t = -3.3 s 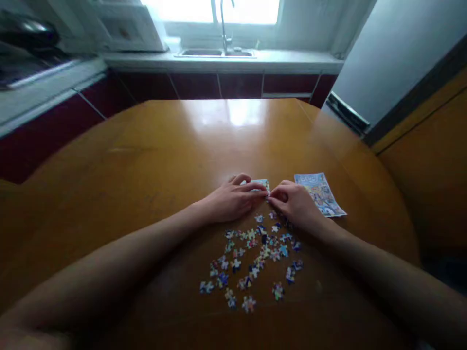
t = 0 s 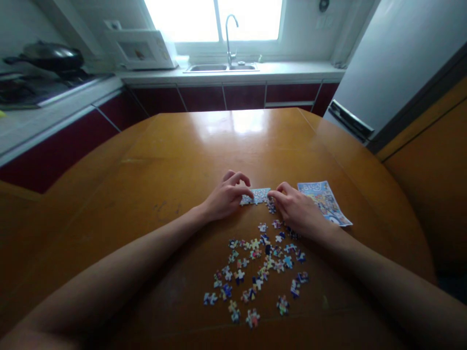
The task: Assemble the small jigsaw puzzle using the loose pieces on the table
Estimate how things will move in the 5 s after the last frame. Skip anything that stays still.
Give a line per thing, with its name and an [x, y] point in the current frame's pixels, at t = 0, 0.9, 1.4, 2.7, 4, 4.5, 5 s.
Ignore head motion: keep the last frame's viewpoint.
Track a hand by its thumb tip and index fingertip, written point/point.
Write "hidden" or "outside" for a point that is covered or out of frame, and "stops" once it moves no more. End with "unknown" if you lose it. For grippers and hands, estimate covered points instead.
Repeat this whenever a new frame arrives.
left hand: [239, 193]/[254, 200] [251, 202]/[264, 198] [253, 205]/[264, 200] [235, 182]/[245, 177] [239, 184]/[245, 182] stops
right hand: [277, 200]/[268, 200] [276, 199]/[264, 196] [271, 200]/[266, 197] [298, 186]/[290, 186] [274, 236]/[275, 243] [275, 246]/[276, 255] [275, 255]/[273, 261]

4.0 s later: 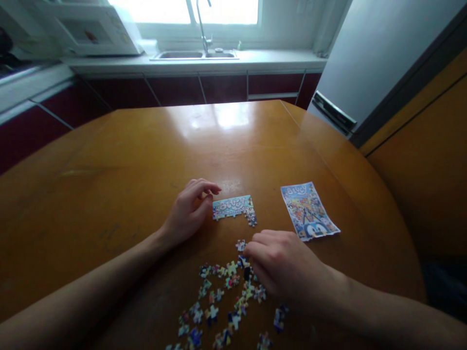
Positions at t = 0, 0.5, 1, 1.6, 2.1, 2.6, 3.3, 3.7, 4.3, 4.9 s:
pale yellow-green jigsaw piece: [245, 303] [245, 303] [245, 303] [245, 303] [245, 303] [245, 303] [245, 303] [245, 303] [251, 313] [248, 269]
right hand: [253, 261]/[254, 270] [254, 275]/[256, 287] [255, 287]/[252, 295] [251, 286]/[253, 297] [253, 285]/[252, 294] [281, 206]/[273, 209] [252, 257]/[240, 259] [255, 265]/[252, 272] [251, 320]/[260, 327] [254, 315]/[258, 330]

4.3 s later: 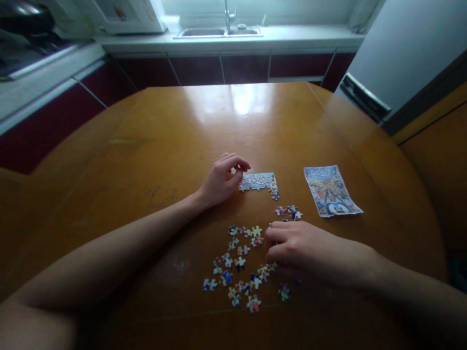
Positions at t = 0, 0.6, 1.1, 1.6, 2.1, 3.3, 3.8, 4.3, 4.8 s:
pale yellow-green jigsaw piece: [271, 266] [270, 231] [270, 205] [269, 203] [265, 204] [266, 192] [271, 191] stops
left hand: [241, 170]/[249, 171] [241, 170]/[249, 171] [265, 209]/[269, 195] [264, 209]/[266, 201] [264, 209]/[261, 201] [262, 199]/[262, 196] [266, 194]/[269, 193] [265, 190]/[267, 189] [263, 193]/[267, 194]
right hand: [275, 267]/[282, 273] [279, 263]/[282, 273] [271, 206]/[271, 191] [276, 194]/[274, 185] [271, 211]/[268, 212] [276, 192]/[274, 197] [283, 186]/[279, 191] [283, 187]/[279, 191] [283, 190]/[273, 193]

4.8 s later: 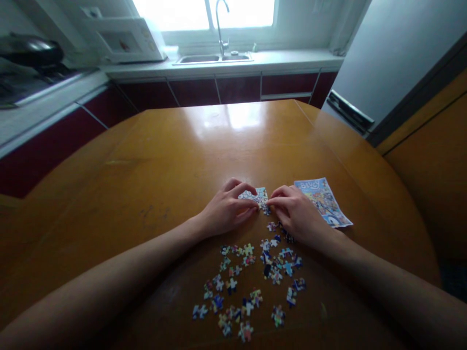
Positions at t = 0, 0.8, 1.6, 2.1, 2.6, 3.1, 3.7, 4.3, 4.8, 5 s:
left hand: [255, 210]/[259, 210] [247, 205]/[261, 207] [231, 190]/[241, 195] [235, 193]/[247, 200] [244, 212]/[259, 209] [232, 193]/[247, 188] [234, 193]/[246, 188] stops
right hand: [274, 206]/[265, 209] [278, 212]/[263, 208] [283, 204]/[270, 199] [283, 207]/[270, 207] [278, 215]/[262, 209] [283, 208]/[266, 198] [283, 206]/[269, 201] [256, 247]/[256, 252] [251, 262]/[253, 266] [251, 263]/[255, 266]

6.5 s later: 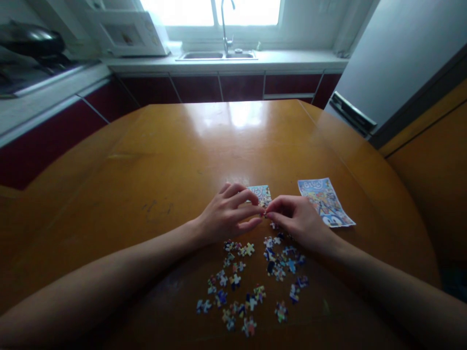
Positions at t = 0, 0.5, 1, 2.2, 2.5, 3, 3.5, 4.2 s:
pink multicolored jigsaw piece: [264, 213] [259, 208] [254, 204] stops
left hand: [258, 219]/[263, 214] [255, 208]/[256, 207] [253, 207]/[253, 203] [253, 206]/[255, 207] [253, 206]/[255, 207] [240, 196]/[251, 204] [244, 198]/[252, 207] [234, 192]/[246, 197]
right hand: [268, 215]/[266, 217] [271, 207]/[270, 211] [272, 207]/[270, 211] [273, 209]/[266, 211] [273, 209]/[266, 211] [269, 209]/[257, 205] stops

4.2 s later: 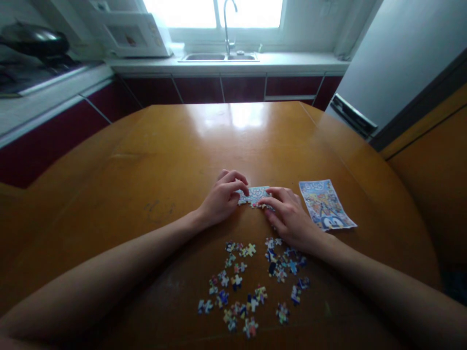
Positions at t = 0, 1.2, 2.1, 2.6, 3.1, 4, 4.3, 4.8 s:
left hand: [236, 192]/[248, 198] [233, 191]/[248, 193] [241, 197]/[255, 207] [236, 196]/[253, 200] [232, 190]/[244, 192] stops
right hand: [267, 211]/[258, 205] [274, 204]/[265, 199] [267, 210]/[257, 207] [269, 210]/[257, 207] [269, 211]/[260, 203] [273, 208]/[265, 206] [271, 211]/[265, 210] [270, 211]/[265, 212]

